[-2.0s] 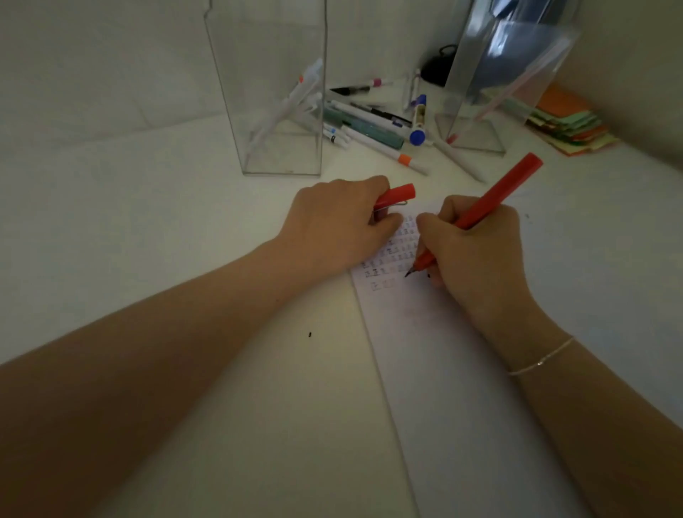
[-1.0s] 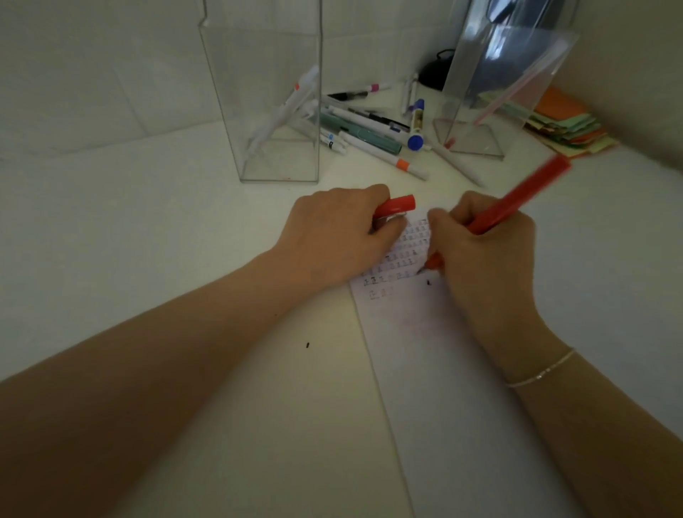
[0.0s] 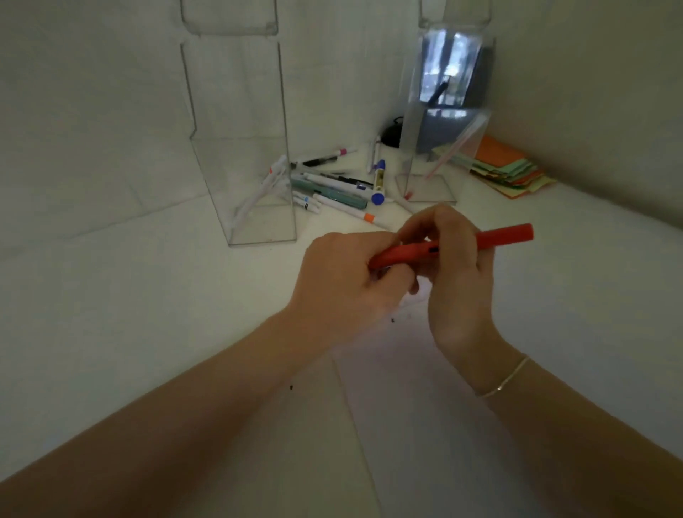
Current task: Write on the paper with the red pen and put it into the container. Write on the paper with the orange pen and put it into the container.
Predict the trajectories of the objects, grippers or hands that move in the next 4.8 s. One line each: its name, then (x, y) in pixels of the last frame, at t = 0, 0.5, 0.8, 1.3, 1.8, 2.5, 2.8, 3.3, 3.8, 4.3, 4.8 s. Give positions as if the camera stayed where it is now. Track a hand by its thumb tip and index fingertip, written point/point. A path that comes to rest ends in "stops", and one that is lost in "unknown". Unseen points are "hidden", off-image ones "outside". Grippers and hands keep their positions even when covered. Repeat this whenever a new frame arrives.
red fountain pen: (464, 242) outside outside hidden hidden hidden hidden hidden hidden hidden hidden
red pen cap: (395, 256) outside hidden hidden hidden hidden hidden hidden hidden hidden hidden
white pen with orange band: (350, 210) (350, 210) (350, 210) (350, 210) (350, 210) (347, 207) (356, 155) (380, 193) (409, 174) (429, 181) (467, 172)
left hand: (409, 262)/(416, 281) outside outside outside (619, 267)/(665, 271) (374, 285)/(380, 282) (354, 230)/(354, 229) (374, 238)/(374, 220) (367, 218)/(369, 252) (388, 220)/(384, 251) (339, 236)/(344, 248)
right hand: (433, 215)/(406, 239) outside outside outside outside (364, 204)/(360, 199) (365, 149)/(362, 160) (351, 233)/(351, 226) (356, 195)/(355, 213) (384, 194)/(370, 220) (405, 180)/(404, 191)

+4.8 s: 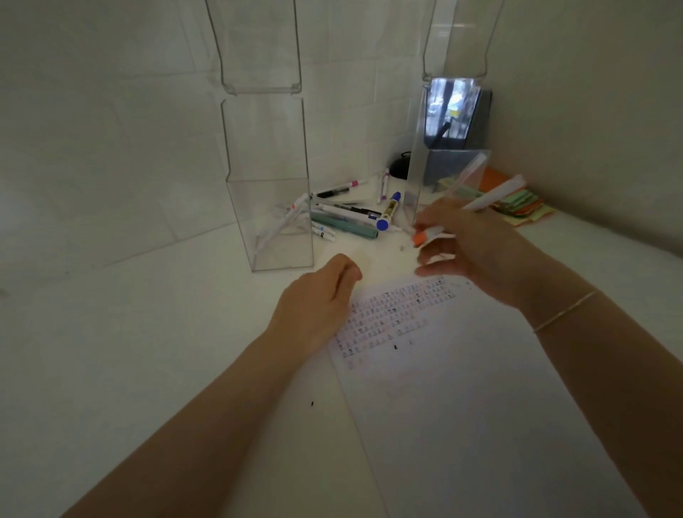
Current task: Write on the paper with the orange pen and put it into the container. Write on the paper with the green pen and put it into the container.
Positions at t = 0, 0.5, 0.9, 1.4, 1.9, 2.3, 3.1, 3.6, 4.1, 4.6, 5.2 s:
white pen with orange band: (467, 209) (422, 305) (423, 301) (425, 301) (458, 302) (458, 300) (536, 294) outside outside hidden hidden
left hand: (353, 265)/(357, 276) (378, 301)/(350, 298) (377, 301)/(350, 295) (377, 300)/(350, 294) (367, 286)/(381, 291) (386, 305)/(393, 288) (465, 251)/(471, 287) outside outside outside (428, 314)/(422, 306)
right hand: (412, 217)/(412, 226) (382, 311)/(395, 332) (381, 309)/(396, 326) (382, 311)/(396, 328) (400, 270)/(411, 293) (431, 268)/(424, 292) (482, 244)/(495, 285) outside outside outside (388, 233)/(374, 219)

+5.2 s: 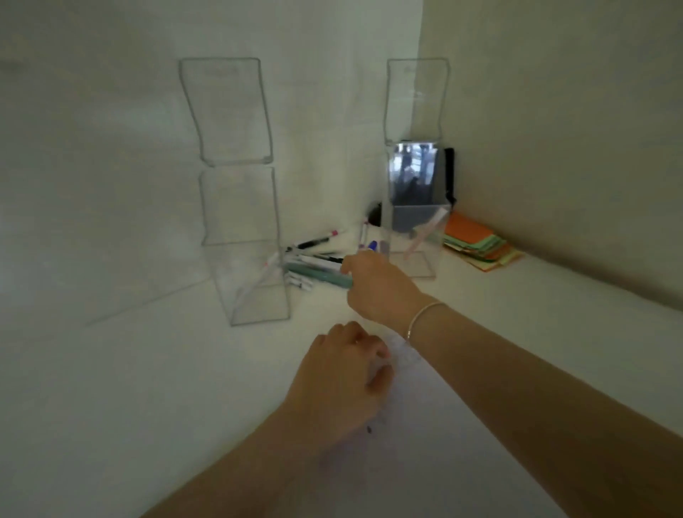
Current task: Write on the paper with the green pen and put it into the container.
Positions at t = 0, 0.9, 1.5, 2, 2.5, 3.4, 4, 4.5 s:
green fountain pen: (321, 274) (343, 256) (331, 263) (396, 166) (432, 324) (381, 346) stops
green pen cap: hidden (358, 286) (317, 305) (267, 292) (328, 340) stops
left hand: (391, 363)/(388, 355) (374, 374)/(373, 350) (336, 304)/(319, 317) (283, 281)/(280, 320) (350, 351)/(314, 357) (337, 347)/(317, 359) stops
right hand: (354, 284)/(342, 270) (333, 276)/(344, 269) (300, 276)/(325, 270) (352, 181)/(360, 193) (382, 325)/(385, 341) (331, 358)/(343, 379) (343, 347)/(356, 373) (343, 360)/(350, 377)

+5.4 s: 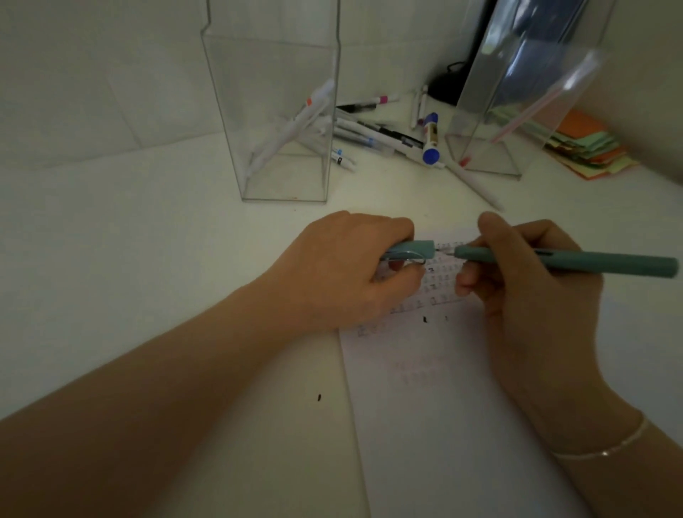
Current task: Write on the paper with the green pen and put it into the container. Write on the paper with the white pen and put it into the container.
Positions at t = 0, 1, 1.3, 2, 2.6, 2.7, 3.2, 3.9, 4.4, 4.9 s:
green fountain pen: (560, 260) outside outside hidden hidden hidden hidden hidden hidden hidden
green pen cap: (409, 251) outside outside hidden hidden hidden hidden hidden hidden hidden
white click pen with red mark: (378, 136) (378, 136) (378, 136) (378, 136) (378, 136) (378, 136) (371, 133) (424, 156) (476, 187) (402, 213)
left hand: (422, 263)/(395, 266) outside outside outside (570, 247)/(594, 269) (484, 243)/(486, 250) (428, 249)/(433, 239) (432, 180)/(419, 186) (453, 201)/(460, 236) (429, 218)/(408, 179)
right hand: (484, 214)/(489, 241) outside outside outside (661, 124)/(609, 107) (515, 146)/(481, 126) (393, 145)/(385, 130) (403, 151)/(419, 149) (435, 154)/(435, 188) (393, 163)/(407, 202)

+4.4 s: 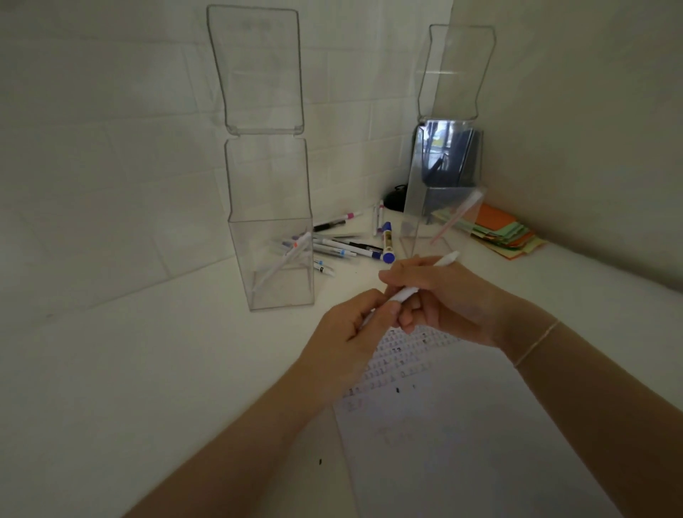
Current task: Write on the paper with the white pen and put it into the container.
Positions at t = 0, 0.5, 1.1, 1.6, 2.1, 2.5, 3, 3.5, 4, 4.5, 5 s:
white click pen with red mark: (408, 292) (366, 312) (451, 305) (459, 316) (434, 328) (432, 325) (428, 328) (454, 340) (448, 335) (427, 319) (431, 188)
left hand: (394, 303)/(402, 325) (382, 314)/(364, 291) (390, 347)/(397, 338) (382, 343)/(395, 340) (368, 338)/(380, 336) (368, 338)/(379, 335) (365, 337)/(381, 337) (364, 336)/(379, 335) (410, 345)/(406, 339) (396, 331)/(395, 328) (405, 340)/(399, 304)
right hand: (376, 276)/(380, 296) (350, 287)/(369, 303) (439, 225)/(463, 267) (394, 308)/(409, 332) (375, 348)/(387, 370) (376, 349)/(396, 371) (372, 354)/(384, 373) (398, 326)/(413, 352) (412, 306)/(420, 331) (482, 281)/(431, 305) (474, 135)/(434, 204)

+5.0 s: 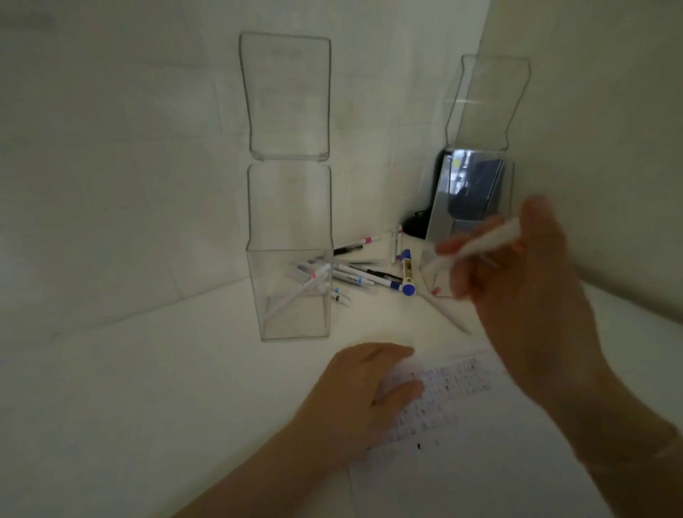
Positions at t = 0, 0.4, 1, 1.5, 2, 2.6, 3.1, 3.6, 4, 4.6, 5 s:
white click pen with red mark: (482, 244) (280, 187) (298, 289) stops
white click pen with black mark: (324, 292) (328, 291) (334, 289) (338, 288) (433, 153) (445, 230) (484, 266) (508, 358) (473, 384) stops
left hand: (428, 388)/(420, 343) (426, 397)/(421, 349) (354, 327)/(367, 324) (337, 324)/(356, 323) (342, 328)/(359, 326) (426, 327)/(418, 286) (435, 332)/(439, 305) (400, 404)/(413, 383) (408, 412)/(411, 382) (403, 412)/(411, 383) (401, 413)/(411, 383)
right hand: (525, 179)/(475, 251) (254, 118)/(267, 176) (360, 229)/(366, 227) (346, 288)/(347, 278) (477, 110)/(460, 121) (467, 162)/(472, 184) (439, 218)/(431, 284) (422, 348)/(434, 374) (408, 386)/(426, 415) (404, 389)/(422, 417) (402, 389)/(418, 420)

